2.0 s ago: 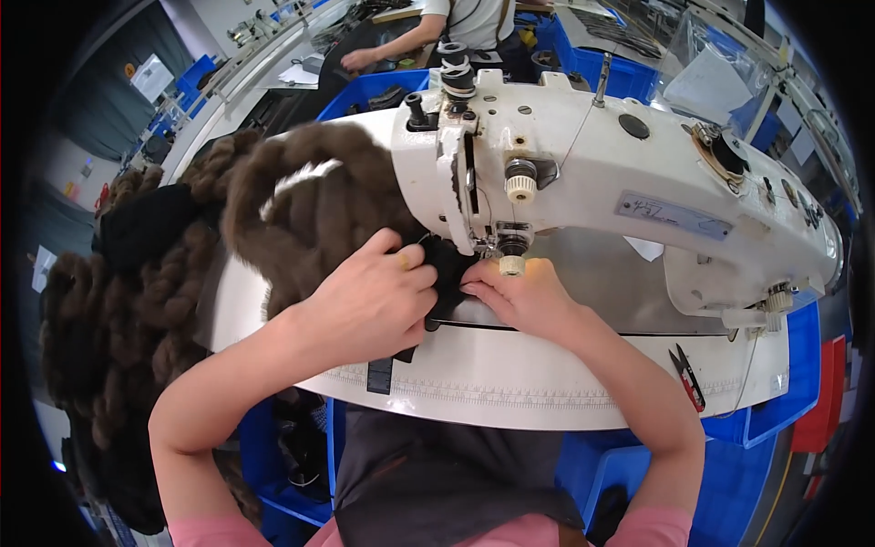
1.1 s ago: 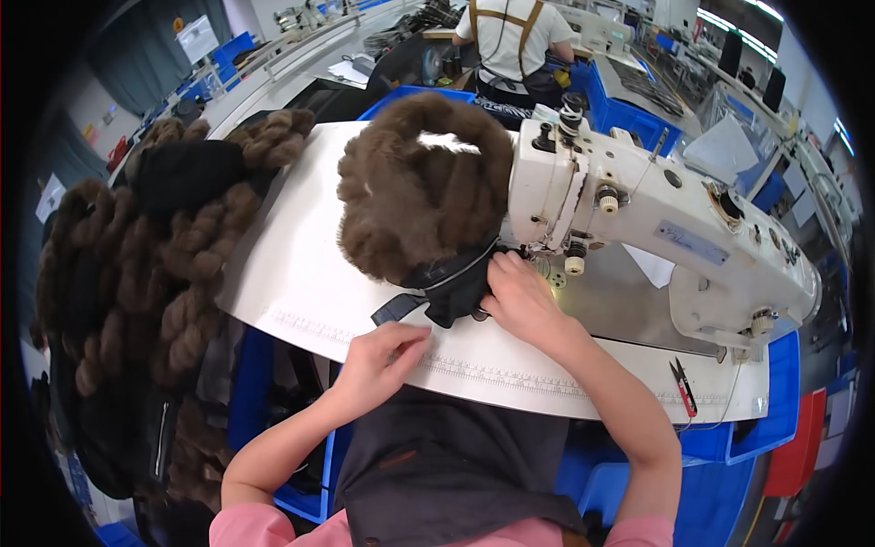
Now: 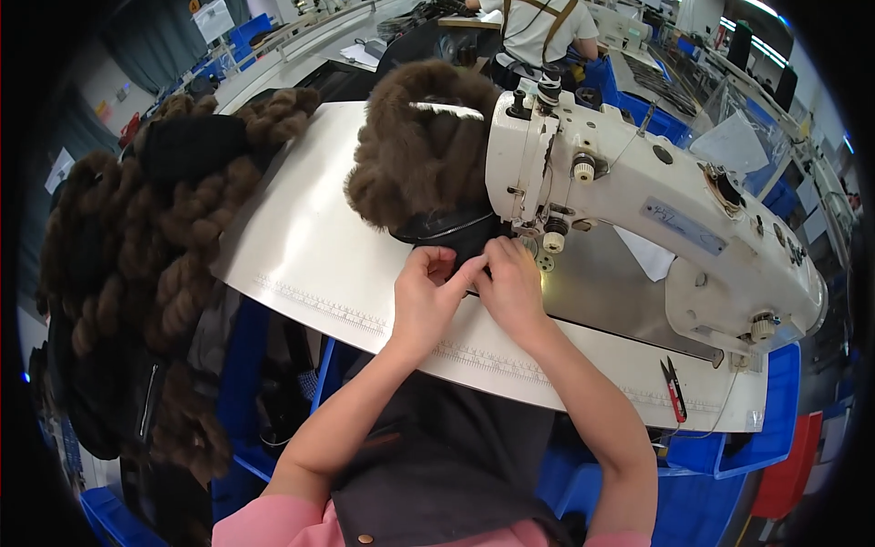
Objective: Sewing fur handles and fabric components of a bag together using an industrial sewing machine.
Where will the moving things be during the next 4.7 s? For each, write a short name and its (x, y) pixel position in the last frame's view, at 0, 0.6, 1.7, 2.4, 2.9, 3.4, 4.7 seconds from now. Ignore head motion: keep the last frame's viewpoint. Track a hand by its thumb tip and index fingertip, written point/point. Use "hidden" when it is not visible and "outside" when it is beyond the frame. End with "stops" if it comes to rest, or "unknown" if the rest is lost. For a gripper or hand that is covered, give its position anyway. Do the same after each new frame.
brown fur bag with black lining: (431, 178) (433, 179) (383, 300) (373, 293) (348, 291) (337, 289) (344, 276)
left hand: (479, 263)/(454, 259) (452, 259)/(439, 268) (472, 288)/(463, 282) (469, 279)/(459, 276) (443, 290)/(428, 277) (434, 287)/(431, 275) (449, 278)/(441, 271)
right hand: (477, 267)/(488, 263) (494, 272)/(495, 258) (497, 317)/(494, 303) (467, 351)/(464, 322) (460, 352)/(453, 324) (476, 343)/(470, 325) (468, 344)/(465, 323)

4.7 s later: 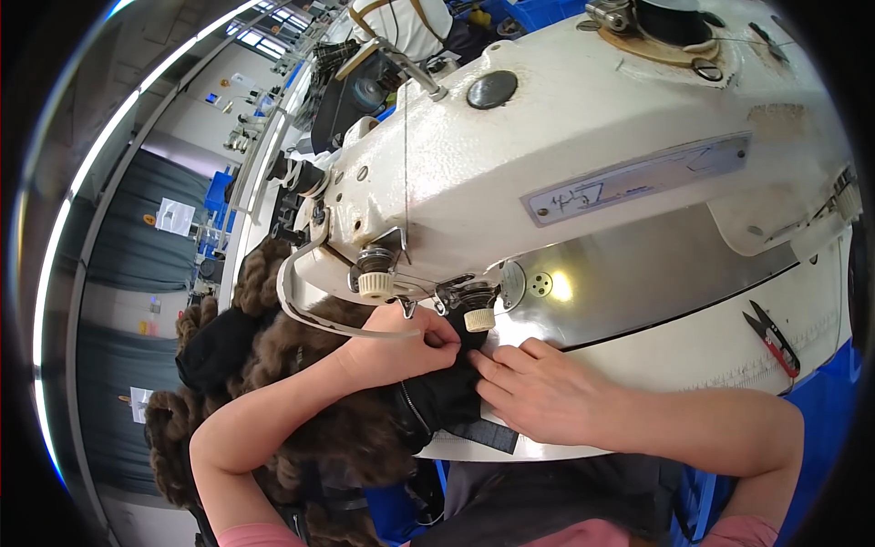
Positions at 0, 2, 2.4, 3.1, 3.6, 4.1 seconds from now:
brown fur bag with black lining: (358, 410) (404, 399) (390, 348) (389, 354) (384, 344) (387, 366)
left hand: (455, 352)/(449, 344) (487, 353)/(484, 344) (494, 371)/(499, 336) (495, 357)/(472, 354) (490, 341)/(473, 334) (476, 339)/(472, 325)
right hand: (511, 401)/(499, 381) (530, 336)/(525, 331) (553, 354)/(530, 343) (547, 358)/(529, 343) (548, 350)/(538, 337) (543, 335)/(539, 319)

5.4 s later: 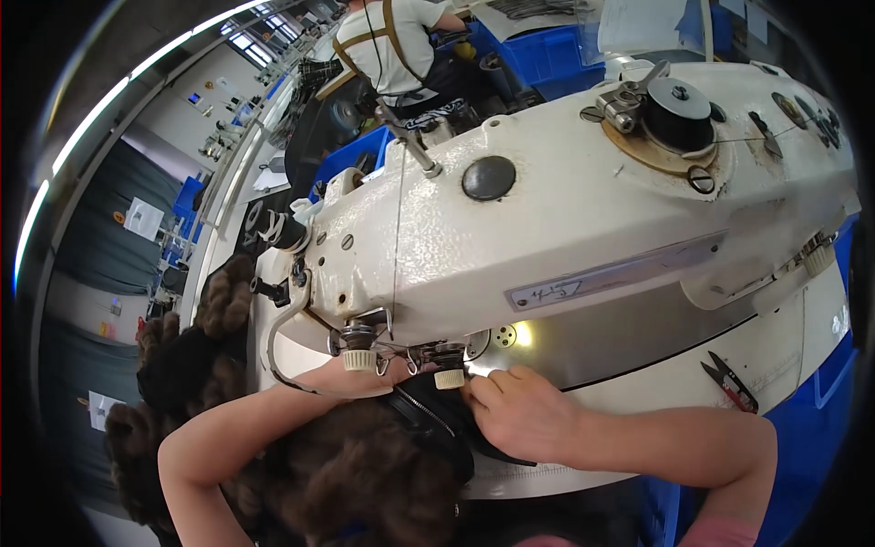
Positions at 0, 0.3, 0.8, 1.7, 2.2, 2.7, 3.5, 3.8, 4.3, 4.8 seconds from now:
brown fur bag with black lining: (369, 458) (361, 459) (363, 452) (367, 454) (388, 488) (397, 468) (395, 474) (392, 476) (394, 473) (371, 435)
left hand: (416, 372)/(422, 346) (422, 359)/(429, 342) (426, 367)/(428, 349) (380, 348)/(417, 347) (468, 434)/(444, 375) (480, 445)/(451, 386) (477, 458)/(453, 384) (476, 454)/(461, 382) (484, 448)/(446, 389) (489, 458)/(465, 386)
right hand: (489, 414)/(485, 398) (483, 416)/(475, 395) (480, 414)/(475, 398) (495, 397)/(481, 379) (510, 381)/(490, 362) (521, 389)/(509, 377) (521, 392)/(491, 369) (506, 384)/(495, 374) (511, 380)/(495, 357) (523, 383)/(524, 378)

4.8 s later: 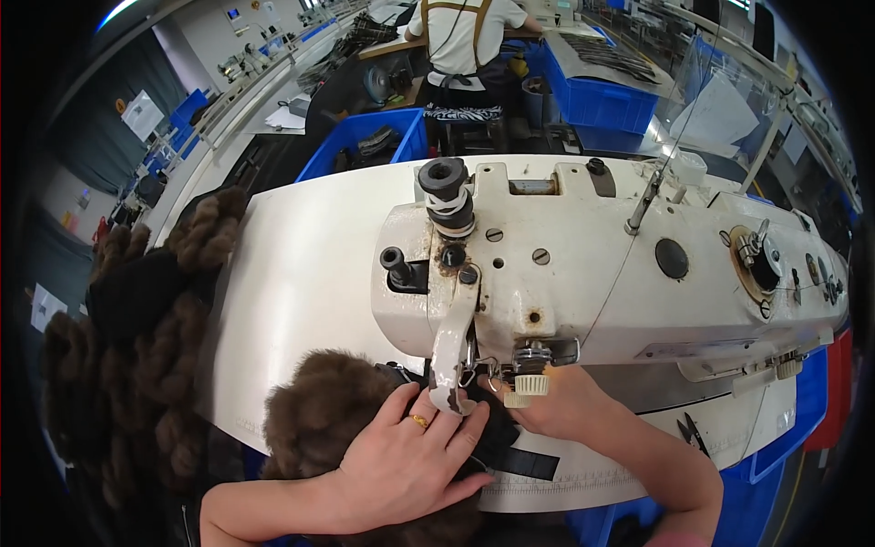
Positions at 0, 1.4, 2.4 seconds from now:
brown fur bag with black lining: (355, 431) (354, 422) (388, 460)
left hand: (488, 473)/(480, 400) (498, 431)/(478, 375) (501, 431)/(484, 373)
right hand: (514, 405)/(517, 400) (512, 394)/(502, 382) unknown

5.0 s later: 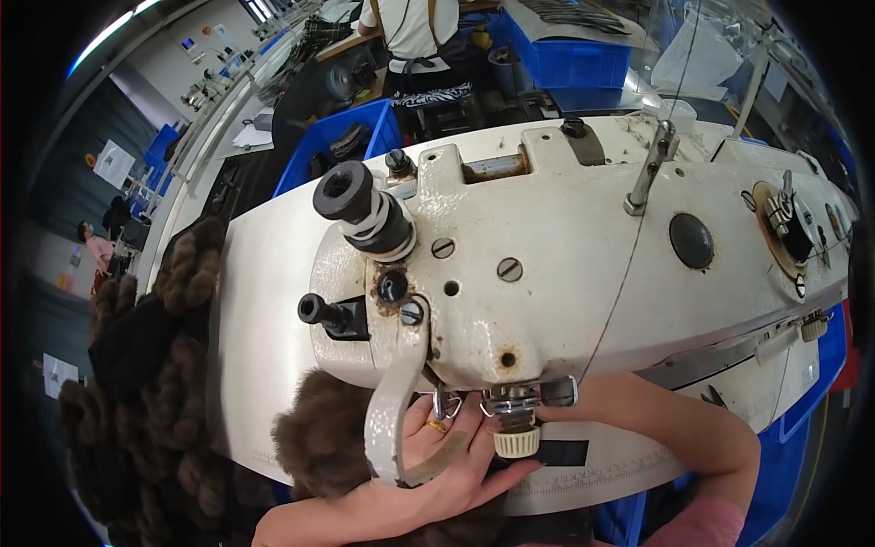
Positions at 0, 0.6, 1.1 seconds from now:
left hand: (523, 461)/(487, 411) (514, 452)/(504, 412) (499, 443)/(506, 402)
right hand: (508, 402)/(479, 385) (491, 411)/(478, 385) (512, 390)/(493, 380)

